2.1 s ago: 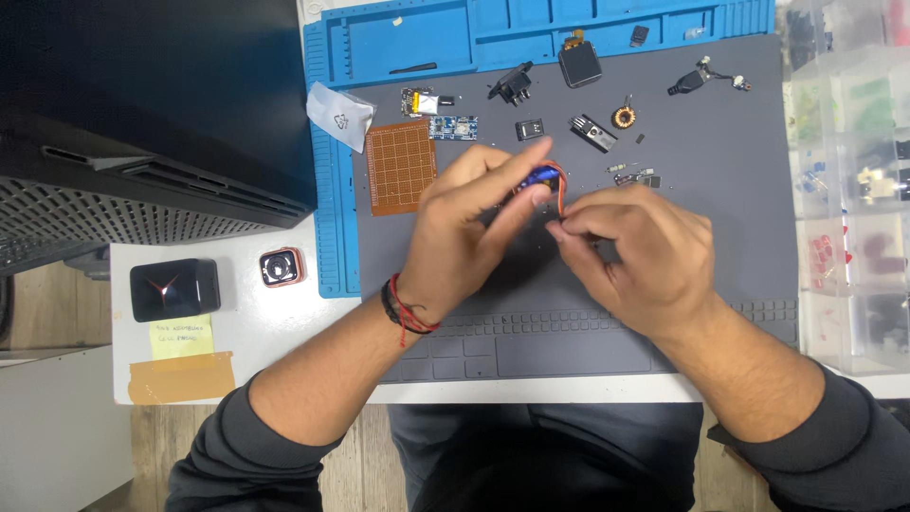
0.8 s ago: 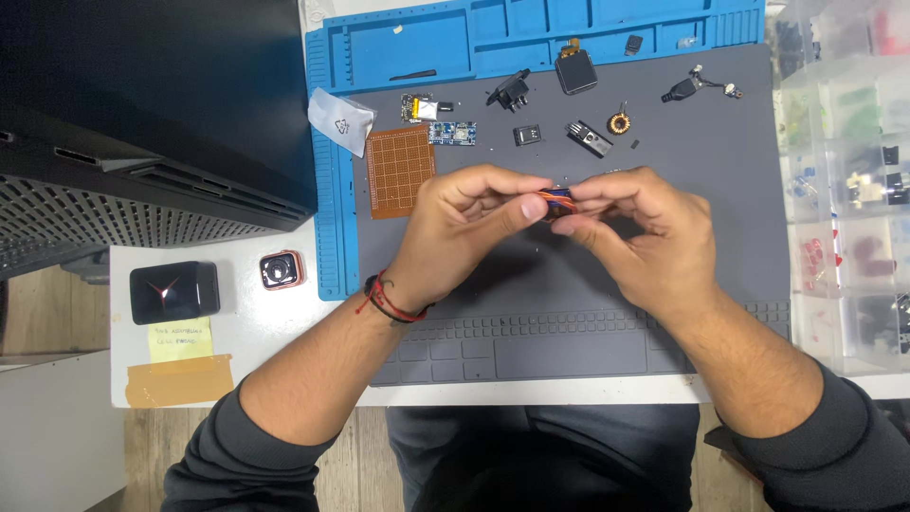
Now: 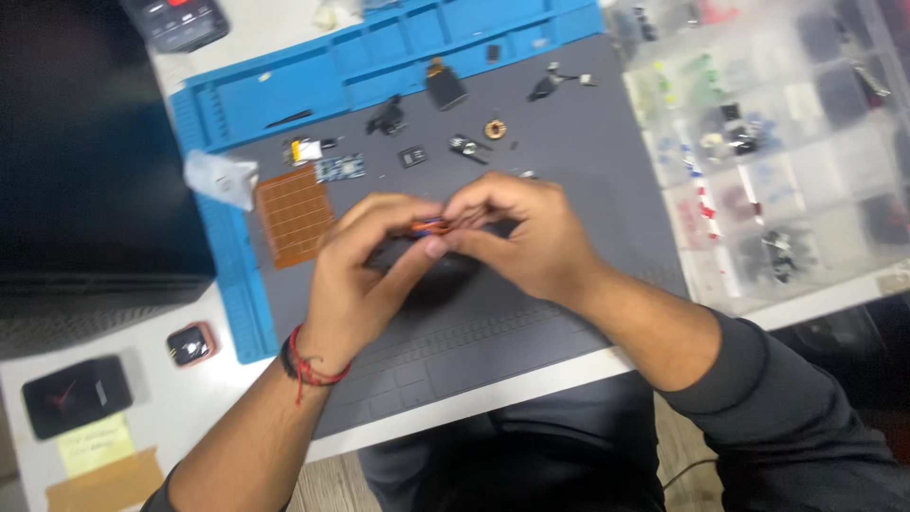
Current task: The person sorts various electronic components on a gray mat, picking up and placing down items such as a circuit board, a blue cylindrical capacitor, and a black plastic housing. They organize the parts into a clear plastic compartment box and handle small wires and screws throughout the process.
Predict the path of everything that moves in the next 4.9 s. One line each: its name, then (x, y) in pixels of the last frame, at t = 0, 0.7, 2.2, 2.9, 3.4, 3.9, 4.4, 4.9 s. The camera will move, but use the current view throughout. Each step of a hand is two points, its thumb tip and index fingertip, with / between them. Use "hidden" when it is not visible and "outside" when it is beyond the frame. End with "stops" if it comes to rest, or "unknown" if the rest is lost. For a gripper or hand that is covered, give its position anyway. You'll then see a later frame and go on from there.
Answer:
blue servo motor with orange wires: (428, 228) (494, 217) (895, 65) hidden hidden hidden hidden hidden
small black rectangular module: (412, 156) (412, 156) (412, 156) (412, 156) (412, 156) (414, 165) (408, 184) (414, 203)
left hand: (437, 239)/(435, 210) (442, 253)/(394, 173) (430, 244)/(425, 229) (322, 184)/(315, 171) (291, 173)/(286, 153) (298, 189)/(310, 154) (400, 212)/(387, 187) (397, 220)/(385, 196)
right hand: (439, 240)/(444, 216) (514, 221)/(509, 203) outside unknown

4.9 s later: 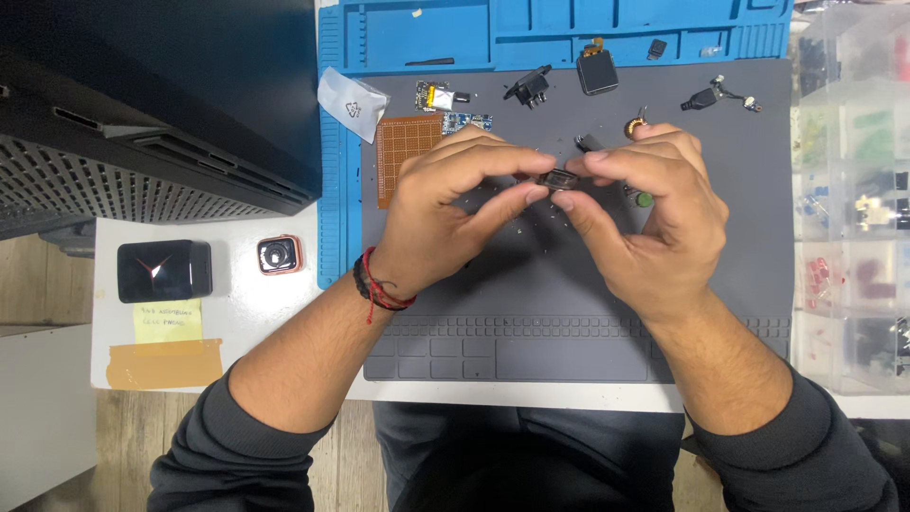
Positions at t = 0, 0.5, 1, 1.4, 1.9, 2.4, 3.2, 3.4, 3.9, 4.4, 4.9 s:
small black rectangular module: (559, 179) (563, 199) (555, 200) (555, 194) (862, 221) hidden hidden hidden hidden hidden hidden
black heat sink with transistor: (589, 145) (589, 145) (589, 145) (589, 145) (589, 145) (589, 145) (593, 147) (591, 144) (563, 177) (542, 187) (503, 134)
left hand: (544, 191)/(546, 164) (547, 206)/(545, 197) (542, 214)/(545, 176) (547, 195)/(548, 191) (558, 233)/(544, 200) (537, 212)/(525, 185) (524, 193)/(503, 187) (529, 187)/(516, 173) (539, 186)/(549, 152) (522, 192)/(539, 173) (486, 147)/(482, 152)
right hand: (561, 189)/(598, 168) (578, 189)/(601, 184) (559, 204)/(572, 201) (560, 196)/(567, 178) (852, 237)/(879, 223) outside (600, 160)/(610, 144) (599, 162)/(608, 146) (564, 185)/(574, 162) (555, 200)/(553, 175) (695, 139)/(696, 107)

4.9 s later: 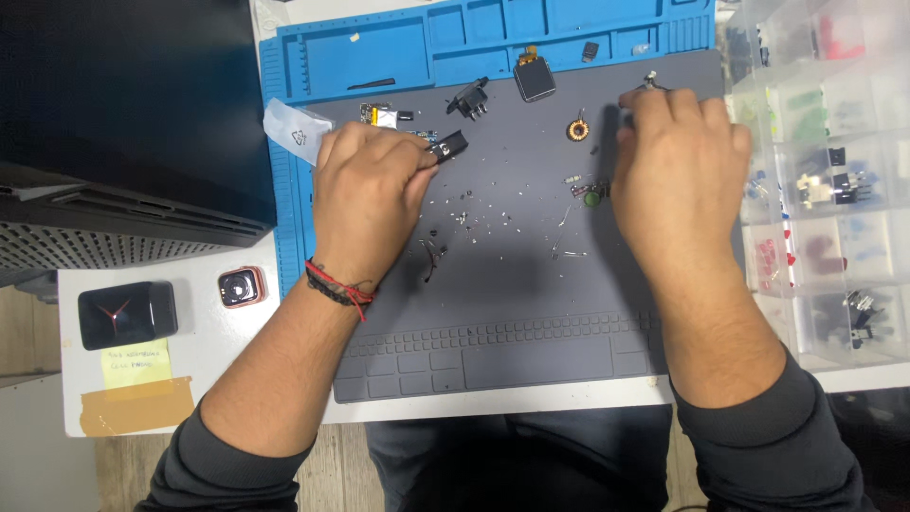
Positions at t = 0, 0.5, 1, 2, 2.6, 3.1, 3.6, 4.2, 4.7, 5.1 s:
copper toroidal inductor: (577, 129) (575, 134) (547, 142) (551, 128) stops
small circuit board with silver and yellow battery: (382, 117) (382, 117) (382, 117) hidden (388, 117) (383, 122) (426, 150) (411, 148) (411, 172) (421, 165)
small black display with ribbon cable: (533, 78) (533, 78) (533, 78) (533, 78) (533, 78) (533, 78) (533, 78) (527, 80) (533, 230) (545, 183)
left hand: (430, 163)/(425, 168) (446, 172)/(441, 161) (386, 162)/(416, 131) (381, 155)/(392, 123) (383, 126)/(376, 115) (375, 136)/(375, 123) (422, 156)/(415, 140) (399, 160)/(423, 132) (414, 173)/(429, 152) (422, 178)/(426, 153)
right hand: (631, 135)/(628, 105) (571, 140)/(582, 136) (544, 149)/(547, 142) (551, 140)/(552, 119) (552, 139)/(545, 128) (583, 129)/(575, 100) (562, 138)/(570, 107) (525, 91)/(531, 80) (535, 214)/(539, 245) (548, 188)/(559, 193)

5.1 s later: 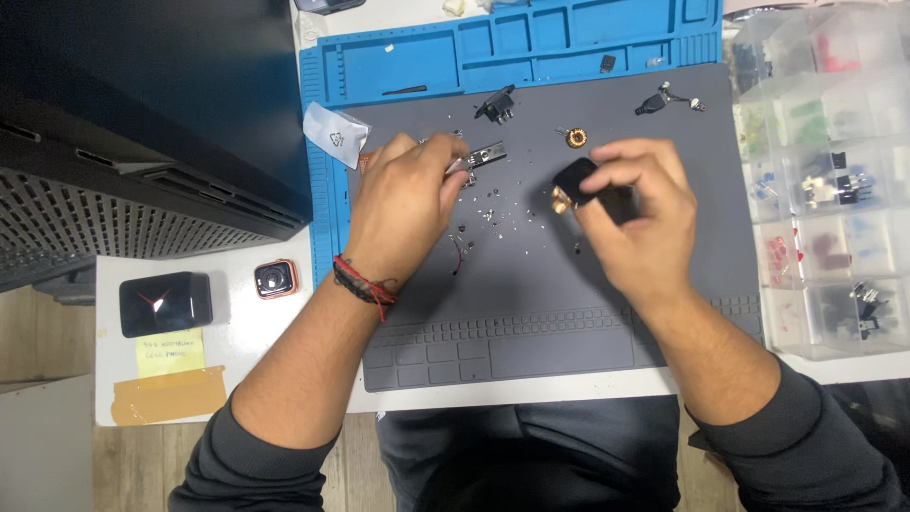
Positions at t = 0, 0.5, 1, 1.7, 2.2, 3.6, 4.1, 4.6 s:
small circuit board with silver and yellow battery: (456, 165) (466, 168) (461, 176) (470, 174) (476, 176) stops
small black display with ribbon cable: (576, 181) (576, 182) (598, 200) outside outside outside (887, 42) hidden
left hand: (457, 177)/(461, 153) (469, 177)/(468, 159) (469, 196)/(473, 162) (481, 182)/(479, 166) (486, 182)/(482, 168) stops
right hand: (578, 186)/(590, 189) (568, 188)/(584, 174) (588, 199)/(594, 196) outside outside outside outside outside

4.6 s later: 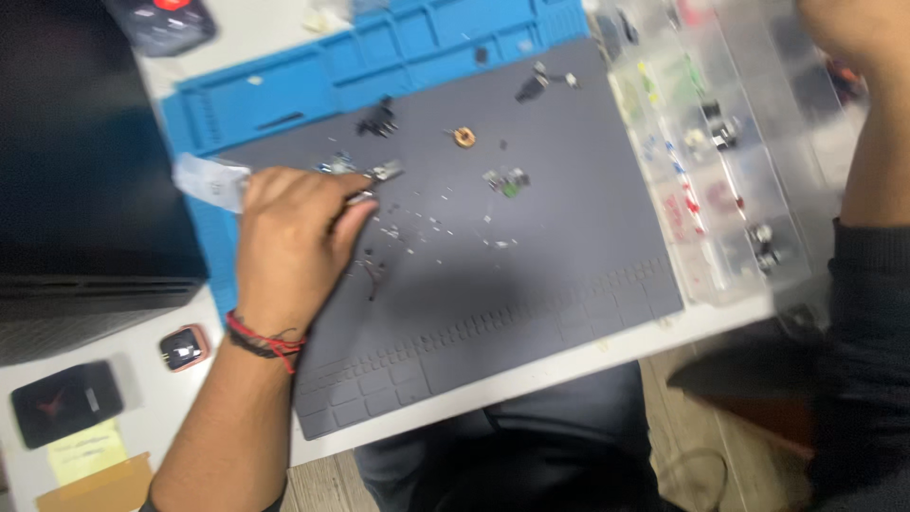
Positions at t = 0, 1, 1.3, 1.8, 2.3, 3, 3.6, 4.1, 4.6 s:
small circuit board with silver and yellow battery: (360, 196) (373, 203) (415, 231) (421, 237) (426, 238) (434, 231) (530, 188) hidden hidden
left hand: (376, 202)/(366, 185) (397, 213)/(366, 195) (432, 254)/(406, 220) (430, 255)/(413, 224) (429, 252)/(421, 226) (422, 236)/(423, 228) (424, 241)/(409, 216) (419, 230)/(403, 212) (350, 195)/(348, 187)

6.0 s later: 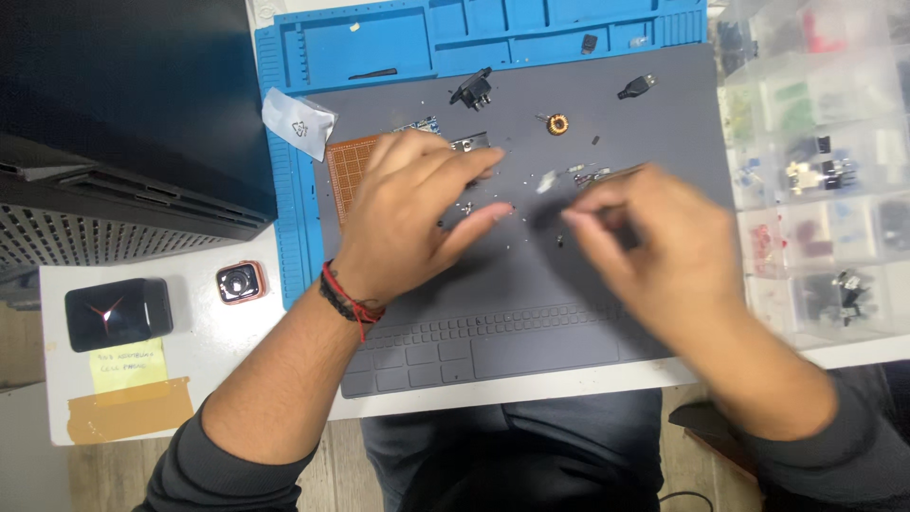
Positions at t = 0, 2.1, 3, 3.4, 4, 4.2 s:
black heat sink with transistor: (471, 144) (471, 144) (471, 144) (520, 180) (529, 193) (539, 195)
left hand: (506, 208)/(495, 158) (458, 163)/(452, 138) (460, 157)/(446, 143) (483, 173)/(498, 177) (499, 187)/(500, 189) (501, 190)/(509, 198)
right hand: (579, 207)/(590, 204) (811, 163)/(806, 141) (605, 142)/(617, 106) (522, 199)/(528, 159) (523, 204)/(516, 183) (531, 207)/(522, 186)

